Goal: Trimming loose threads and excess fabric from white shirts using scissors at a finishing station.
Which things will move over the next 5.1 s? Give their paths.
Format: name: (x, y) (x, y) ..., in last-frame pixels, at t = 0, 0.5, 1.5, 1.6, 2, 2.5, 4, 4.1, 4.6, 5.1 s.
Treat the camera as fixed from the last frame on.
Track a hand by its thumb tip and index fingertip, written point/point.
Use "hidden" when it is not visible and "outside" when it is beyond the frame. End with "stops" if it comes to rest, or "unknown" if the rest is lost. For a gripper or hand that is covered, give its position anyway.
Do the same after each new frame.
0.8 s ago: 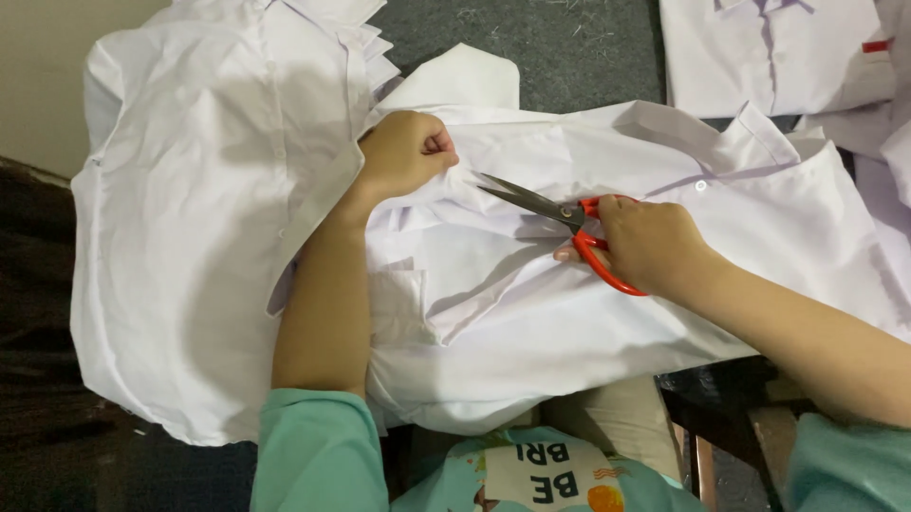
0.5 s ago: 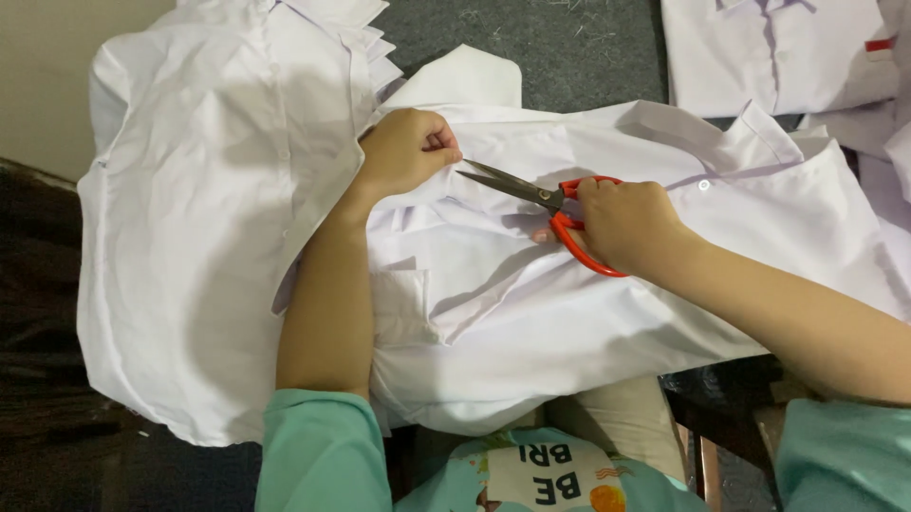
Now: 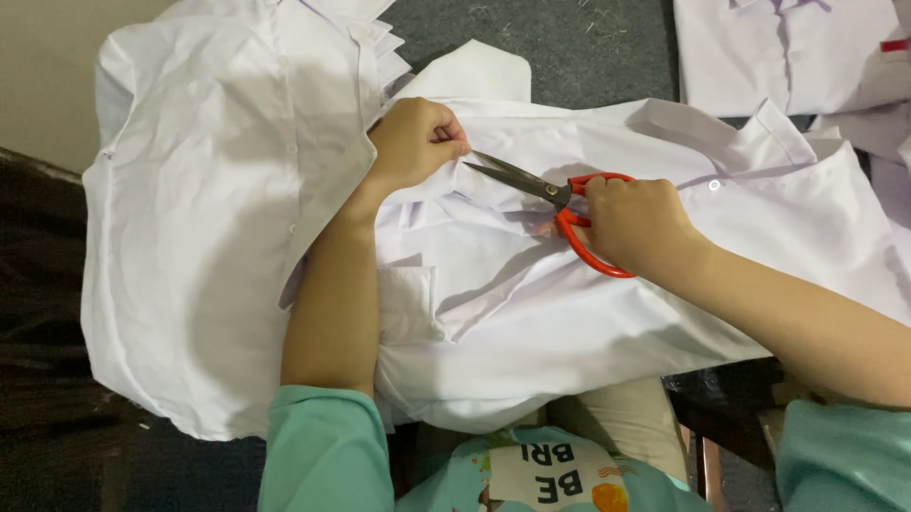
red-handled scissors: (564, 201) (557, 200) (571, 195) (592, 183) (775, 42) (773, 53) (779, 69) stops
unbuttoned white shirt: (564, 274) (565, 274) (567, 274) (568, 263) (568, 263) (568, 263) (576, 258) (576, 257) (578, 252) (586, 254)
left hand: (465, 154)/(462, 150) (466, 151)/(462, 147) (469, 140)/(468, 138) (471, 130)/(471, 129) (491, 90)/(494, 95) (489, 38)/outside (483, 210)/(497, 131) (485, 213)/(495, 128) (467, 146)/(488, 117) (463, 145)/(478, 109)
right hand: (569, 228)/(605, 207) (558, 231)/(599, 214) (584, 222)/(614, 208) (603, 207)/(630, 193) (736, 63)/(813, 87) (766, 75)/(796, 57) (570, 180)/(563, 121) (573, 181)/(570, 116) (605, 133)/(605, 130) (637, 117)/(635, 118)

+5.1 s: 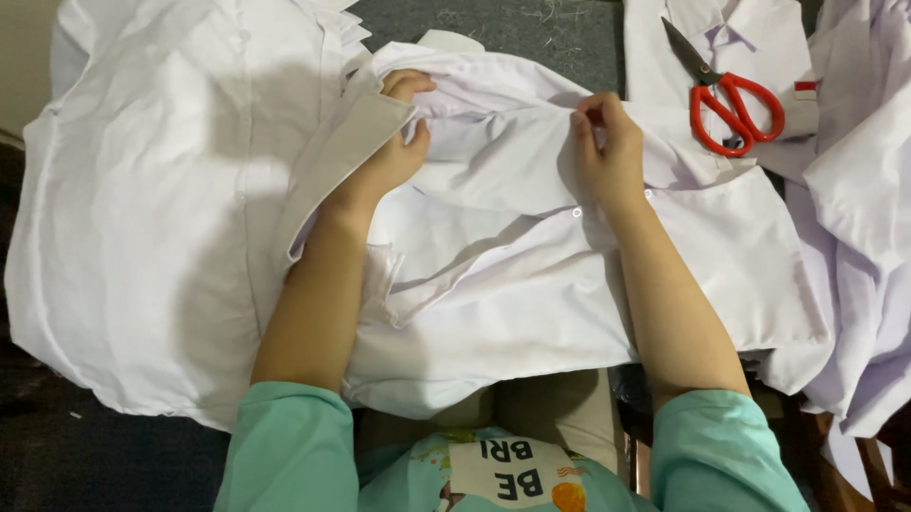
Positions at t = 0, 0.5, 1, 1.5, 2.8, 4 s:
left hand: (418, 125)/(433, 89) (469, 179)/(445, 75) (436, 139)/(448, 125) (443, 148)/(452, 121) (416, 102)/(431, 91) (415, 149)/(389, 68)
right hand: (584, 115)/(582, 116) (615, 94)/(612, 96) (458, 225)/(449, 216) (452, 218)/(454, 220) outside/(609, 26) (601, 67)/(587, 67)

